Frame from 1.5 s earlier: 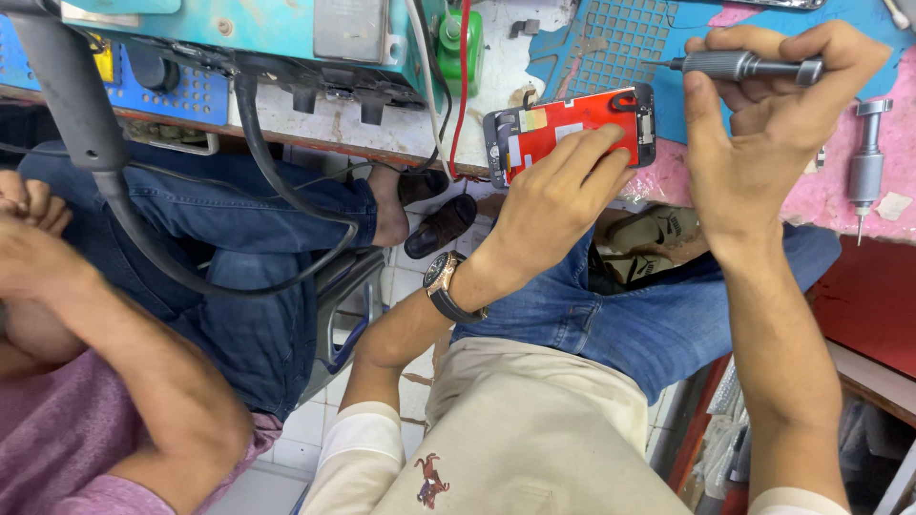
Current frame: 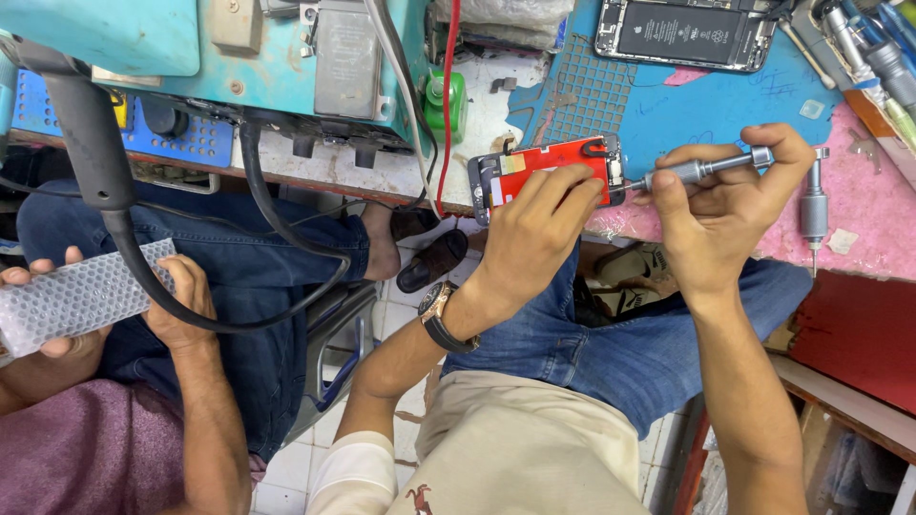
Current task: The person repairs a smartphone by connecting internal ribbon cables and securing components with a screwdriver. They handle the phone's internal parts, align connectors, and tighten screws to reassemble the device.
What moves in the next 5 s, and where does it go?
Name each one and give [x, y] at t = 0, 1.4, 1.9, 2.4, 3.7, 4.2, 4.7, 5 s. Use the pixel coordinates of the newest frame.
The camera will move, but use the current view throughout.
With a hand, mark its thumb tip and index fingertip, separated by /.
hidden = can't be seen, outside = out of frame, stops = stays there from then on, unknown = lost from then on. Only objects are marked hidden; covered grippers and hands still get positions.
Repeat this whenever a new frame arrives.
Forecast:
gray precision screwdriver: [701, 170] [683, 196] [678, 194] [657, 189] [690, 188] [684, 206] [673, 202] [680, 200]
right hand: [663, 174]/[741, 148] [644, 188]/[722, 180] [643, 185]/[713, 179] [628, 194]/[676, 173] [651, 182]/[726, 179] [649, 194]/[717, 196] [637, 195]/[705, 191] [643, 192]/[711, 183]

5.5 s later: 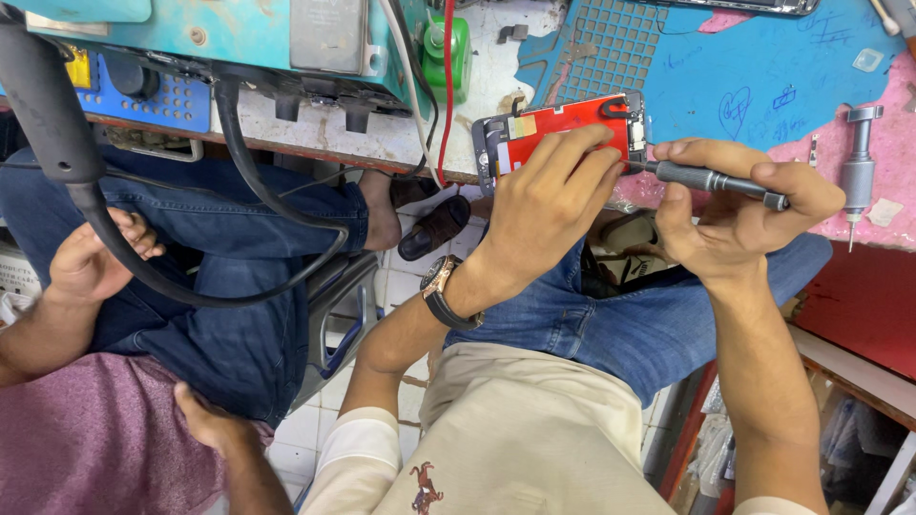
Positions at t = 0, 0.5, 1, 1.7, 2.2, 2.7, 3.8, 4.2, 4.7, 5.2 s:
gray precision screwdriver: [710, 180] [714, 180] [715, 180] [709, 182] [697, 178] [698, 178] [685, 162] [678, 159] [684, 153] [668, 157]
right hand: [670, 168]/[749, 161] [665, 172]/[756, 154] [666, 174]/[760, 167] [666, 170]/[744, 182] [659, 164]/[730, 174] [660, 164]/[728, 175] [678, 190]/[723, 135] [671, 183]/[714, 130] [647, 161]/[704, 120] [644, 170]/[692, 125]

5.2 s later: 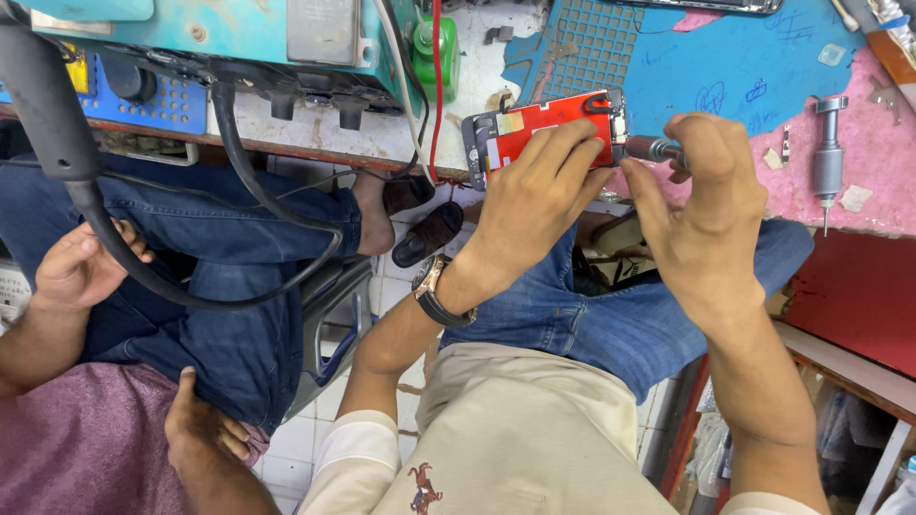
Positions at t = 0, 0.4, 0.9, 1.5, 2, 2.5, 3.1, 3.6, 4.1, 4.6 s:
phone screen assembly with red backing: [545, 137] [547, 133] [549, 135] [570, 129] [571, 130] [585, 127] [595, 143] [606, 278] [590, 262] [600, 261]
gray precision screwdriver: [657, 149] [658, 142] [668, 138] [906, 216] [894, 184] [891, 154] stops
small metal bracket: [786, 143] [786, 143] [786, 143] [786, 143] [786, 143] [786, 143] [786, 143] [786, 143] [789, 142] [742, 184]
left hand: [604, 172]/[597, 140] [606, 170]/[598, 139] [608, 173]/[600, 138] [577, 175]/[616, 71] [570, 182]/[606, 70] [586, 171]/[570, 67] [614, 185]/[510, 91] [615, 295]/[626, 214] [590, 244]/[600, 230] [598, 244]/[601, 187]
right hand: [634, 162]/[678, 117] [628, 151]/[674, 107] [641, 154]/[694, 108] [839, 238]/[880, 239] [859, 210]/[896, 227] [785, 229]/[826, 217] [634, 223]/[637, 202] [629, 262]/[614, 248] [787, 181]/[801, 161] [725, 211]/[733, 209]

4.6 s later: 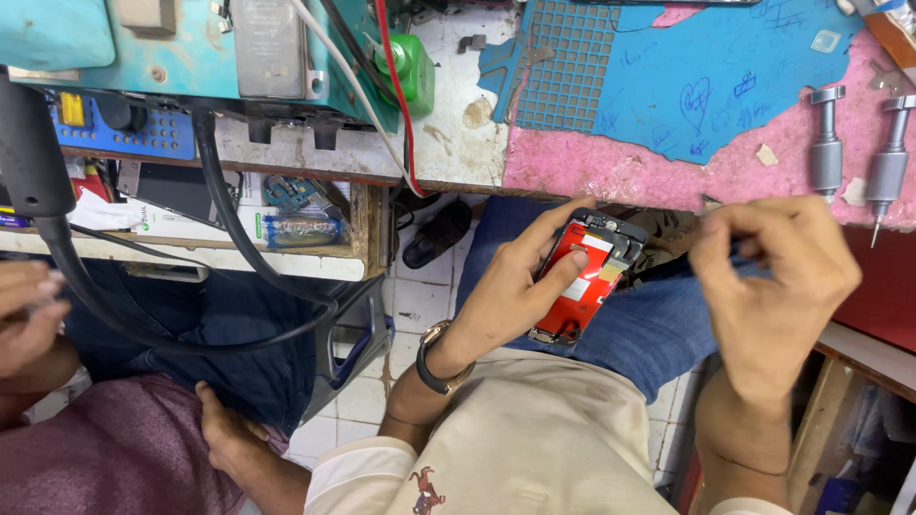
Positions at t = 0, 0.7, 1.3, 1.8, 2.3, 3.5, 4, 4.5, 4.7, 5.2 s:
phone screen assembly with red backing: [584, 278] [584, 286] [588, 296] [576, 287] [583, 298] [577, 297] [588, 299] [586, 315] [585, 299] [587, 285]
small metal bracket: [727, 193] [649, 267] [612, 303] [600, 301] [744, 304] [619, 287] [618, 297] [615, 295] [607, 287] [610, 275]
left hand: [581, 261]/[582, 201] [596, 287]/[606, 268] [599, 312]/[603, 294] [584, 314]/[587, 300] [582, 294]/[585, 282] [582, 275]/[575, 240] [588, 304]/[593, 278] [582, 286]/[598, 267] [578, 285]/[600, 265] [591, 303]/[602, 261]
right hand: [709, 224]/[717, 222] [650, 273]/[654, 265] [616, 307]/[621, 294] [598, 306]/[619, 281] [716, 298]/[727, 296] [620, 287]/[642, 278] [614, 306]/[628, 298] [621, 297]/[637, 284] [616, 293]/[633, 276] [606, 280]/[618, 281]

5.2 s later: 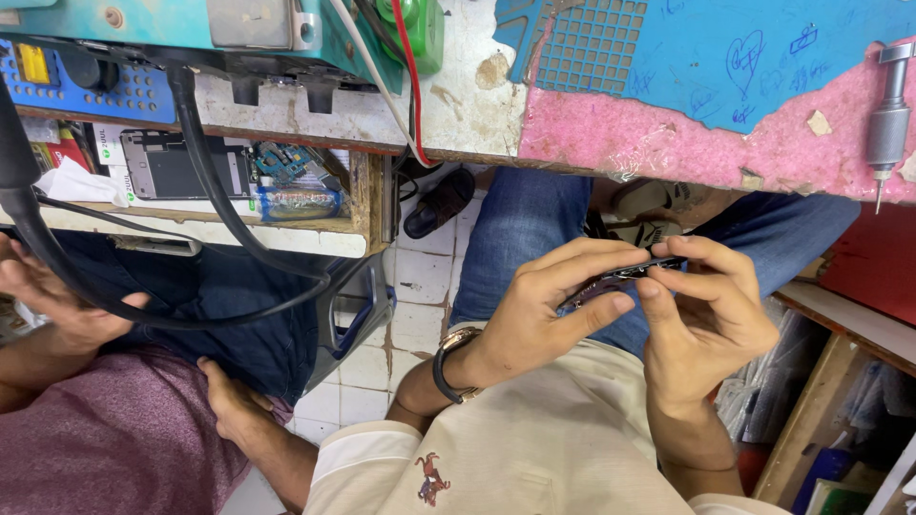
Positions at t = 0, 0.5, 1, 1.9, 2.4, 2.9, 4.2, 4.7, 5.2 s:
phone screen assembly with red backing: [618, 280] [617, 276] [628, 270] [607, 139] [572, 131] [616, 120] [638, 105] stops
left hand: [624, 301]/[639, 255] [611, 266]/[624, 245] [643, 246]/[657, 217] [632, 193]/[718, 96] [614, 185]/[677, 69] [629, 187]/[759, 72] [662, 205]/[731, 106] [666, 198]/[723, 128] [678, 202]/[711, 142]
right hand: [639, 275]/[652, 277] [635, 274]/[695, 259] [668, 245]/[683, 211] [734, 139]/[729, 112] [658, 178]/[699, 93] [681, 192]/[783, 87] [651, 213]/[730, 110] [665, 222]/[735, 107] [671, 215]/[738, 109]

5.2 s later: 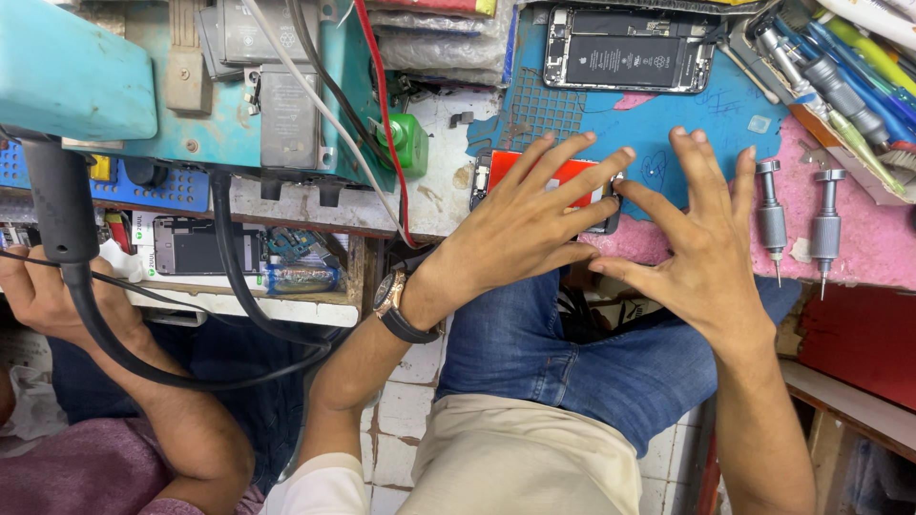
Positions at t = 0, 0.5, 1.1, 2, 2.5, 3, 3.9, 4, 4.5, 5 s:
gray precision screwdriver: [771, 220] [771, 220] [771, 220] [770, 214] [769, 211] [787, 208] [730, 176] [727, 177] [736, 181] [693, 185]
left hand: [592, 255]/[603, 208] [595, 248]/[608, 200] [594, 250]/[610, 201] [603, 246]/[612, 190] [602, 241]/[611, 188] stops
right hand: [593, 267]/[622, 185] [596, 260]/[619, 182] [590, 264]/[626, 174] [636, 246]/[681, 184] [748, 218]/[776, 194] [769, 229]/[795, 201] [713, 187]/[785, 168] [710, 187]/[781, 168] [714, 185]/[808, 168] [674, 186]/[736, 187]

